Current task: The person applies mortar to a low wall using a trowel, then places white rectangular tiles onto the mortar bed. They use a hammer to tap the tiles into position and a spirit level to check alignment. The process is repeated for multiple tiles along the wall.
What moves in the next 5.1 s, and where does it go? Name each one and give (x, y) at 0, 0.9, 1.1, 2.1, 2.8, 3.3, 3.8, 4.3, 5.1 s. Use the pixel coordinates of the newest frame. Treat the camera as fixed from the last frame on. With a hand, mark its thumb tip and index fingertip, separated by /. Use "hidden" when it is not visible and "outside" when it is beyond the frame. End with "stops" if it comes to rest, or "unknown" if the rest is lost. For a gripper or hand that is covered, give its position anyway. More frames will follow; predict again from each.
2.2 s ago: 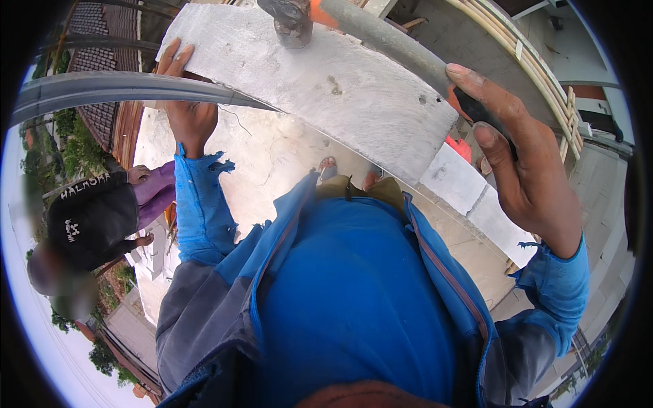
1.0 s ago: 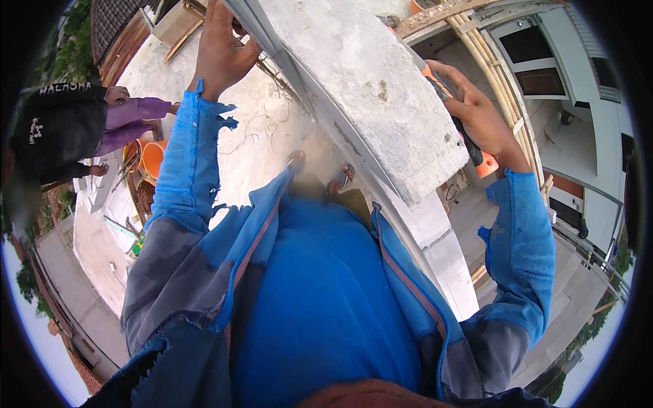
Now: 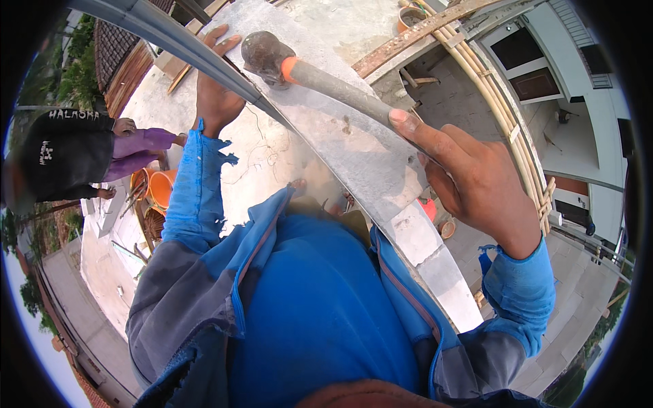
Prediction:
hammer with orange and black grip: (347, 95) (411, 101) (429, 74) (453, 164) (463, 204) (375, 272) (336, 252) (318, 264) (277, 251)
left hand: (261, 79)/(242, 41) (253, 72)/(241, 42) (260, 74)/(247, 39) (251, 63)/(242, 33) (253, 69)/(249, 38) (253, 76)/(270, 40) (239, 123)/(235, 85) (279, 280)/(278, 268) (284, 255)/(279, 255)
right hand: (438, 160)/(407, 113) (431, 128)/(426, 88) (445, 129)/(449, 77) (446, 215)/(445, 177) (450, 286)/(470, 271) (365, 286)/(371, 286) (335, 268)/(340, 266) (305, 271)/(311, 269) (340, 281)/(351, 277)

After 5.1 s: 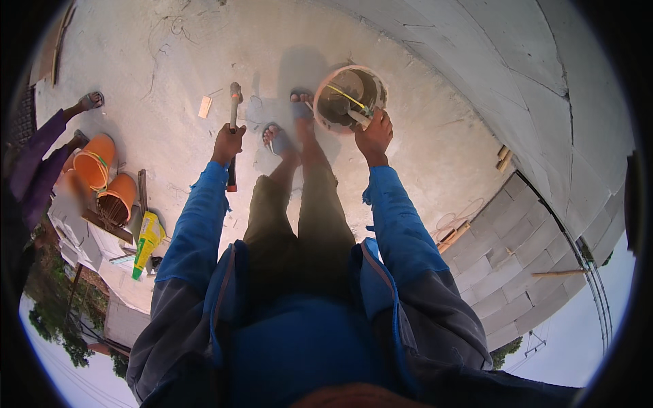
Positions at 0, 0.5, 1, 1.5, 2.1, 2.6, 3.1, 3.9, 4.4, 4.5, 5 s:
hammer with orange and black grip: (234, 128) (326, 155) (608, 214) (618, 195) (614, 200) stops
orange mortar bucket with yellow handle: (349, 99) (349, 99) (349, 99) (359, 96) (394, 159) (403, 383) (415, 291) (198, 405) hidden hidden hidden
trowel with wooden handle: (354, 112) (354, 112) (354, 112) (356, 107) (376, 174) (408, 351) (423, 277) (225, 338) (155, 209) (161, 151) (141, 219)
left hand: (246, 127)/(239, 132) (335, 170)/(330, 149) (320, 108)/(303, 105) (354, 110)/(324, 123) (374, 138)/(378, 140) (235, 336)/(233, 251) (369, 291)/(314, 260) (128, 380)/(151, 374) unknown
right hand: (357, 125)/(372, 111) (341, 131)/(334, 128) (610, 206)/(617, 200) (618, 199)/(626, 183) (470, 179)/(468, 172) (438, 377)/(443, 338) (551, 275)/(568, 189) unknown

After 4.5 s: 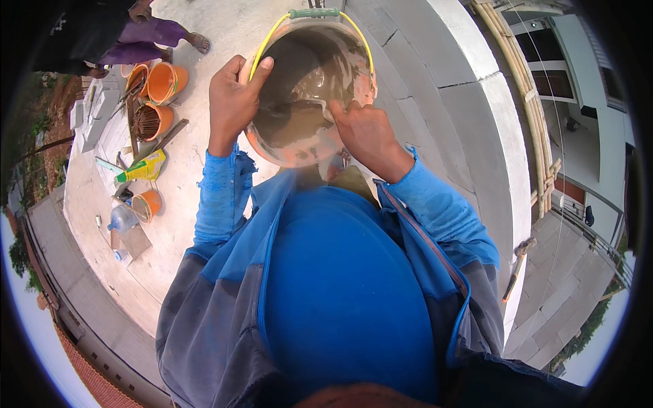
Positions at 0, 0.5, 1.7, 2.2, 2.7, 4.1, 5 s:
orange mortar bucket with yellow handle: (306, 93) (321, 58) (325, 60) (349, 64) (352, 71) (405, 115) (359, 116)
trowel with wooden handle: (322, 106) (300, 107) (514, 62) (521, 88) (465, 128) (492, 154) (501, 169)
left hand: (271, 59)/(253, 83) (315, 15)/(299, 31) (282, 32)/(275, 50) (297, 35)/(293, 54) (314, 32)/(303, 50) (366, 71)/(353, 90) (320, 79)/(302, 99)
right hand: (344, 127)/(345, 117) (308, 132)/(315, 119) (513, 97)/(516, 73) (519, 127)/(517, 98) (445, 164)/(455, 138) (481, 195)/(481, 160) (472, 196)/(488, 176)

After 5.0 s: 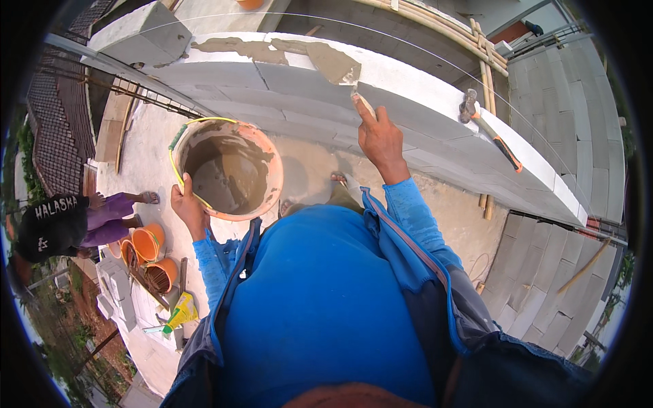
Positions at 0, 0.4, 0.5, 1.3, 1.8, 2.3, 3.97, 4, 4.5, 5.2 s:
orange mortar bucket with yellow handle: (229, 169) (207, 185) (200, 190) (170, 207) (194, 161) (247, 139) (183, 150) (175, 151) (128, 173) (159, 222)
trowel with wooden handle: (350, 84) (318, 85) (299, 73) (225, 171) (236, 190) (299, 151) (223, 189) (213, 189) (196, 71) (181, 79)
left hand: (184, 174)/(186, 194) (170, 181)/(174, 196) (169, 184)/(172, 199) (156, 197)/(160, 213) (181, 143)/(178, 160) (197, 142)/(198, 158) (176, 133)/(175, 149) (167, 135)/(166, 152) (117, 193)/(123, 203) (138, 255)/(145, 259)
right hand: (366, 128)/(353, 101) (324, 128)/(316, 100) (305, 117)/(296, 89) (257, 186)/(238, 169) (256, 208)/(247, 187) (340, 171)/(313, 154) (243, 192)/(233, 191) (237, 191)/(225, 191) (190, 107)/(193, 94) (147, 101)/(164, 91)

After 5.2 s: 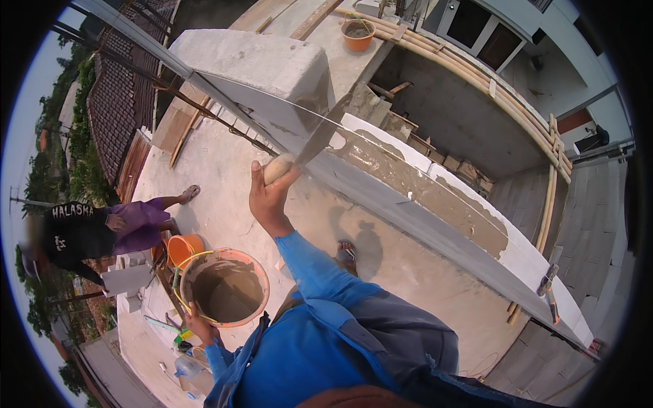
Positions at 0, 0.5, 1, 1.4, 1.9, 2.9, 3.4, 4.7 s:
orange mortar bucket with yellow handle: (225, 288) (240, 284) (237, 291) (259, 284) (310, 296) (355, 259) stops
trowel with wooden handle: (301, 155) (308, 188) (282, 172) (294, 297) (321, 279) (354, 257) hidden hidden
left hand: (187, 304)/(192, 308) (204, 302)/(209, 304) (205, 306)/(207, 308) (229, 301)/(225, 301) (285, 304)/(282, 301) (278, 352)/(279, 348) (220, 355)/(220, 346) (119, 293)/(112, 285)
right hand: (250, 166)/(274, 160) (292, 211)/(271, 206) (294, 182)/(269, 199) (290, 319)/(298, 310) (289, 279)/(276, 270) (365, 276)/(360, 269) (307, 295)/(302, 286) (156, 298)/(171, 266)

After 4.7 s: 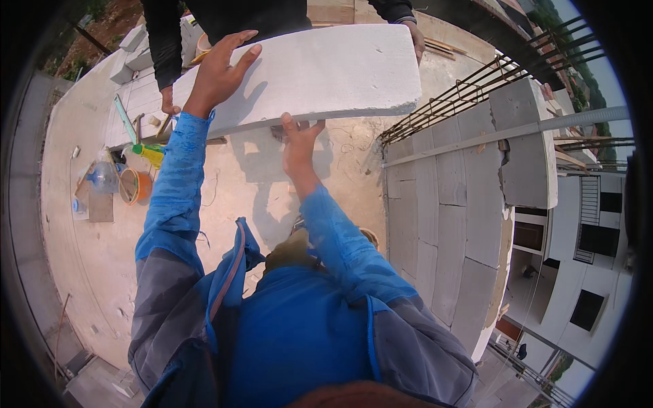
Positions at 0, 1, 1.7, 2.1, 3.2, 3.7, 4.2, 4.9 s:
white rectangular concrete block: (306, 76) (439, 240) (322, 338) (325, 351) (552, 340) (522, 293) (512, 273) (501, 275)
left hand: (259, 57)/(252, 39) (416, 231)/(425, 215) (339, 340)/(337, 349) (350, 303)/(353, 319) (507, 333)/(501, 341) (488, 307)/(497, 282) (494, 312)/(504, 277) (488, 307)/(497, 271)
right hand: (285, 118)/(318, 112) (417, 288)/(458, 281) (330, 370)/(360, 361) (327, 391)/(356, 384) (546, 376)/(575, 349) (537, 310)/(556, 277) (525, 303)/(547, 269) (528, 300)/(542, 276)

